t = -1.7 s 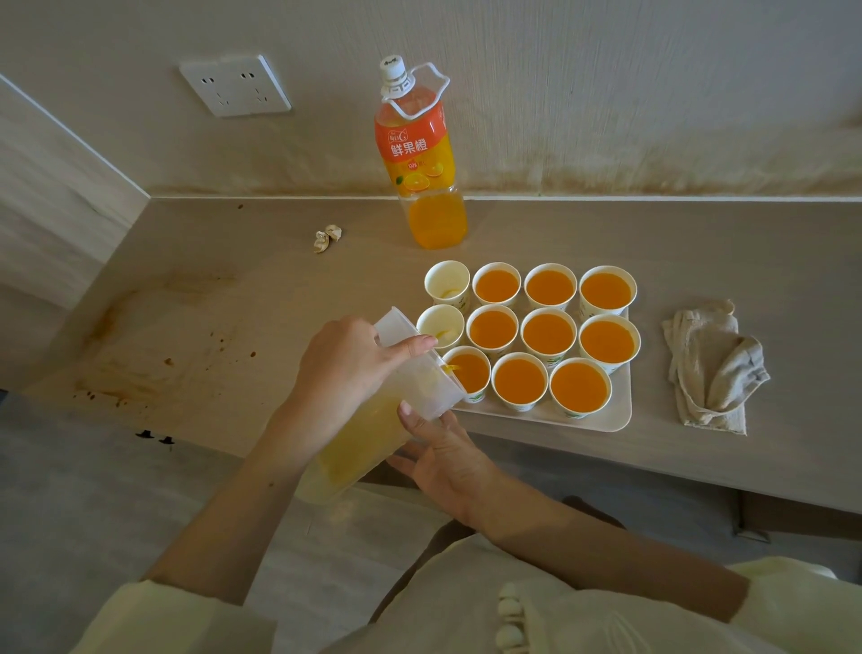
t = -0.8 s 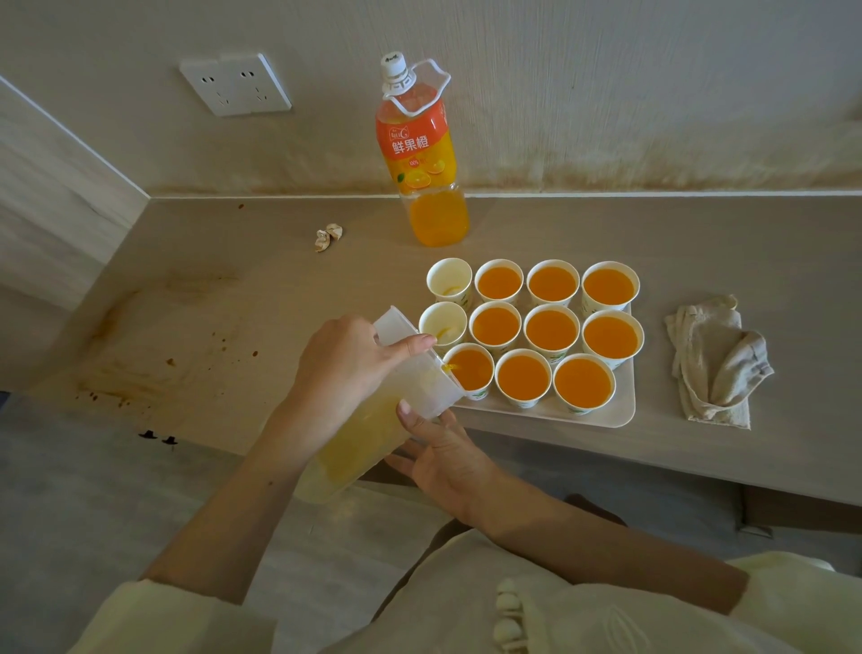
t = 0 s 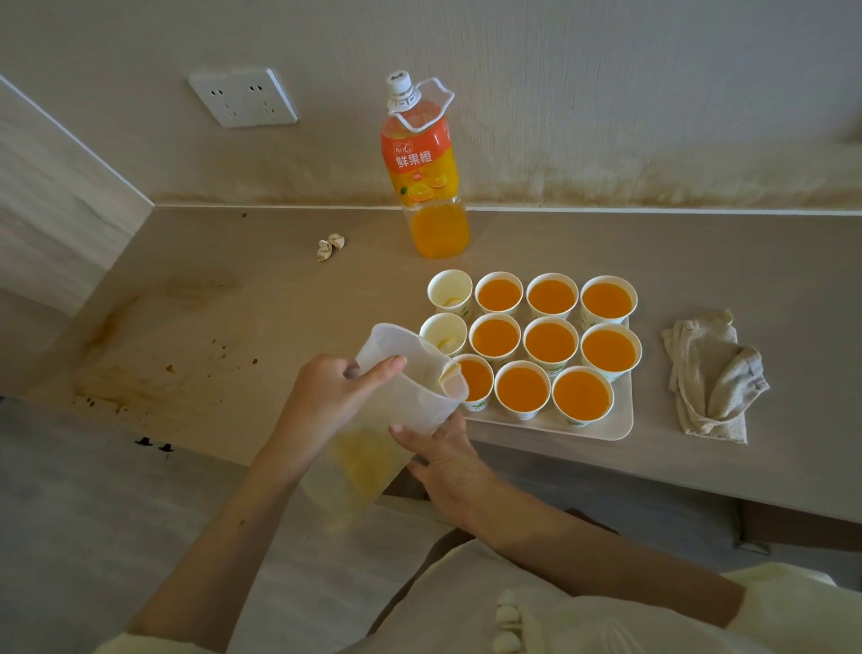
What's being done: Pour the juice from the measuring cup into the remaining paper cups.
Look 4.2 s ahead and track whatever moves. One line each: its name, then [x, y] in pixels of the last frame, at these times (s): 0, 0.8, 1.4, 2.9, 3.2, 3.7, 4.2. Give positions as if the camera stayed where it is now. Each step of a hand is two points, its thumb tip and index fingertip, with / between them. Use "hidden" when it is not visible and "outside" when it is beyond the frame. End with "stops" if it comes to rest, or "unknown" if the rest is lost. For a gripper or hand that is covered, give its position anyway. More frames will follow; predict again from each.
translucent plastic measuring cup: [384, 421] [361, 380] [364, 366] [363, 353] stops
left hand: [410, 361]/[351, 391] [385, 296]/[325, 318] [414, 283]/[346, 294] [421, 277]/[355, 282] [421, 278]/[355, 281] [421, 278]/[353, 280] [426, 275]/[361, 277]
right hand: [382, 427]/[418, 389] [376, 388]/[396, 364] [387, 367]/[391, 357] [390, 357]/[386, 348] stops

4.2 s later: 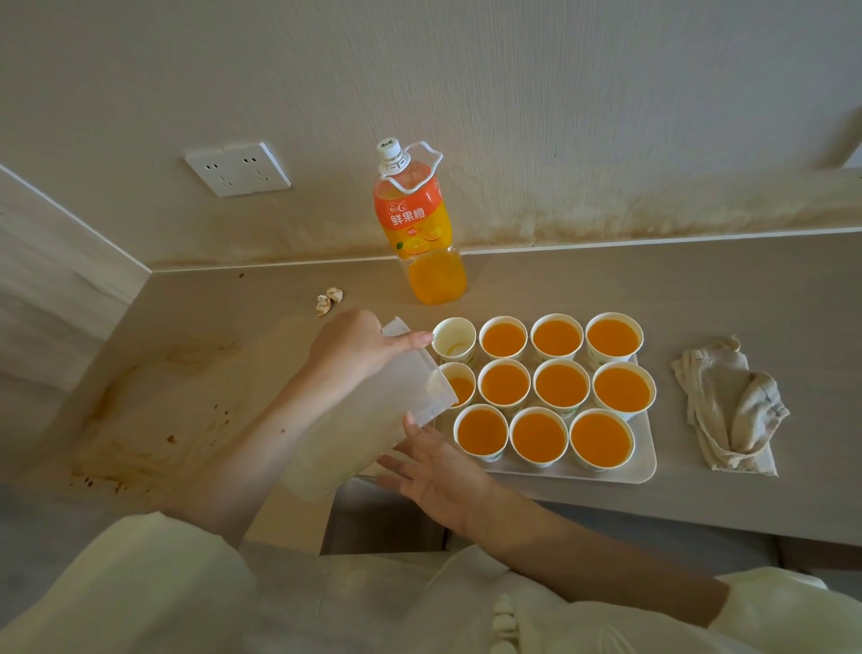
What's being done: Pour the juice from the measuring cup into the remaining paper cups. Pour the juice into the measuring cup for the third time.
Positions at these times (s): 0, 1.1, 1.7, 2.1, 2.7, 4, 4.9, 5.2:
translucent plastic measuring cup: [370, 413] [372, 389] [373, 383] [364, 402] [418, 278] [544, 241] [552, 235] [552, 235]
left hand: [432, 334]/[367, 342] [463, 335]/[403, 334] [459, 333]/[396, 334] [381, 333]/[324, 353] [362, 219]/[358, 260] [504, 206]/[496, 229] [397, 145]/[383, 150] [405, 150]/[400, 140]
right hand: [398, 416]/[390, 406] [387, 419]/[384, 399] [388, 417]/[387, 392] [379, 440]/[377, 397] [439, 323]/[449, 270] [571, 270]/[569, 247] [400, 226]/[412, 175] [398, 224]/[412, 175]

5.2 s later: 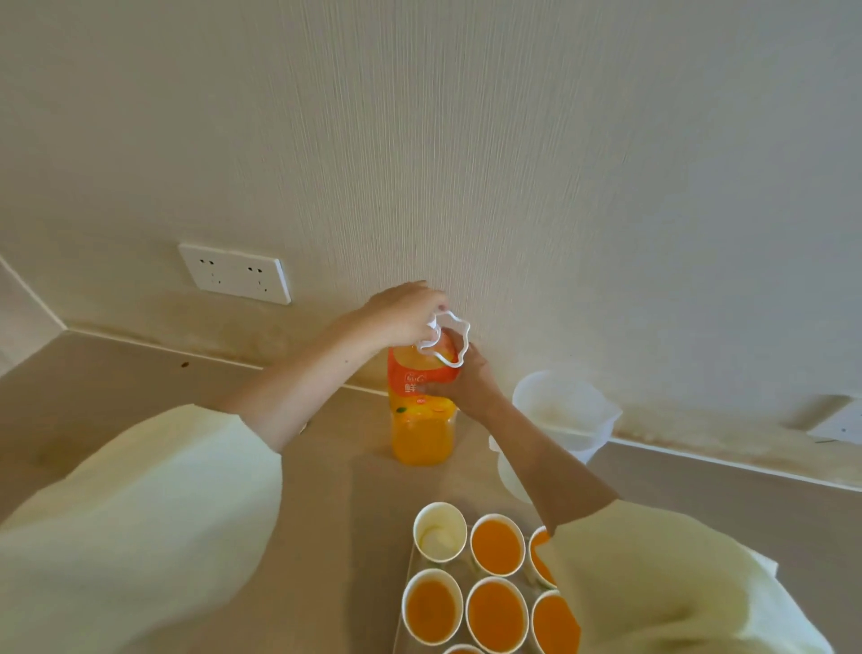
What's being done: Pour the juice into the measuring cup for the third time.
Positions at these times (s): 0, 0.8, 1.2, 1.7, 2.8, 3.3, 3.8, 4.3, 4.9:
large orange juice bottle: [423, 399] [423, 399] [425, 394] [423, 396] [427, 388] [412, 397] [415, 397] [422, 391] [424, 381]
small white bottle cap: [426, 318] [429, 317] [398, 411] [367, 499] stops
left hand: [441, 327]/[436, 312] [428, 326]/[422, 324] [379, 413]/[367, 406] [371, 509]/[374, 488] [444, 423]/[410, 370] [421, 430]/[406, 366] [416, 422]/[406, 367] [419, 419]/[414, 363] [420, 400]/[424, 348]
right hand: [410, 391]/[433, 339] [410, 390]/[432, 338] [413, 387]/[434, 337] [416, 390]/[431, 340] [478, 373]/[496, 363] [464, 389]/[515, 347] [436, 409]/[482, 357] [445, 403]/[496, 352] [453, 393]/[503, 348]

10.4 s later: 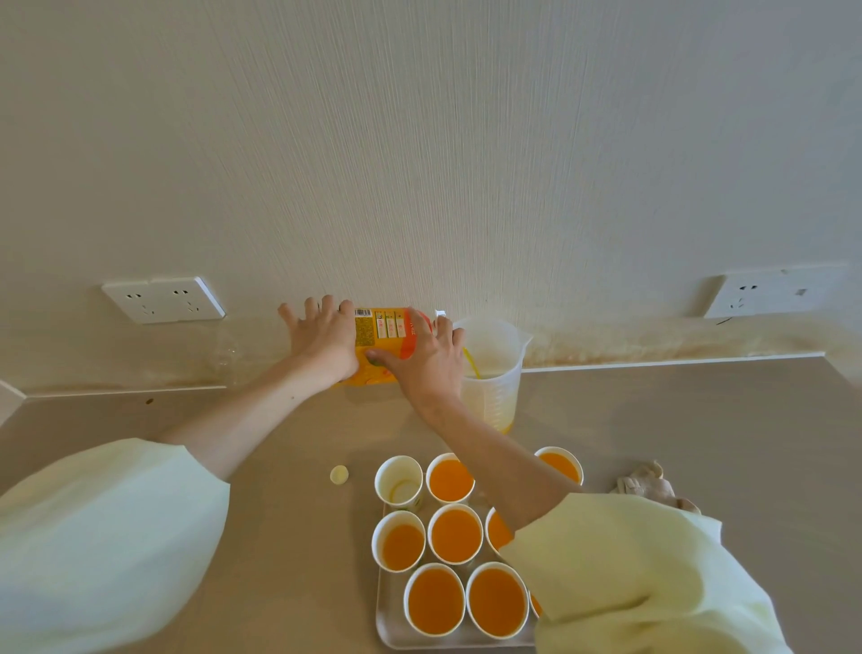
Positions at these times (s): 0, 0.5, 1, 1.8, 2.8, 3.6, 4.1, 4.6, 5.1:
large orange juice bottle: [346, 347] [347, 345] [346, 346] [346, 345] [343, 354] [343, 370] [347, 382] [358, 370] [367, 371]
small white bottle cap: [339, 475] [339, 475] [339, 475] [339, 475] [339, 475] [339, 475] [339, 475] [341, 472] [332, 439]
left hand: [337, 360]/[343, 313] [338, 360]/[345, 310] [337, 360]/[344, 309] [337, 357]/[344, 308] [336, 376]/[337, 323] [365, 393]/[336, 364] [361, 413]/[349, 378] [333, 481]/[343, 458] [332, 445]/[335, 431]
right hand: [367, 348]/[412, 309] [367, 346]/[412, 309] [368, 346]/[413, 308] [368, 346]/[414, 307] [365, 354]/[406, 312] [368, 356]/[435, 293] [345, 396]/[364, 340] [349, 392]/[372, 333] [360, 389]/[384, 338]

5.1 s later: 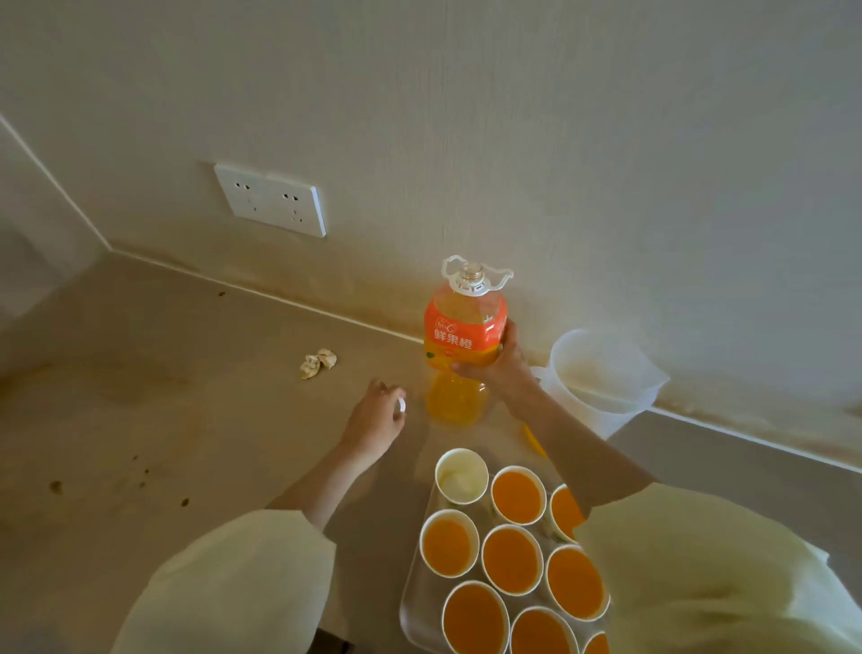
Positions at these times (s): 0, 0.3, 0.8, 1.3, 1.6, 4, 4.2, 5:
small white bottle cap: [400, 405] [411, 299] [477, 270] [489, 267] hidden hidden hidden hidden
left hand: [398, 409]/[403, 395] [419, 307]/[413, 299] [479, 281]/[483, 255] [503, 264]/[503, 263] [481, 288]/[503, 278] [483, 274]/[471, 276] [480, 276]/[474, 273] [467, 263]/[464, 262]
right hand: [451, 367]/[489, 318] [448, 372]/[492, 320] [450, 346]/[494, 290] [455, 350]/[493, 290] [455, 349]/[493, 289] [458, 355]/[486, 291] [458, 352]/[488, 292] [457, 346]/[496, 280]

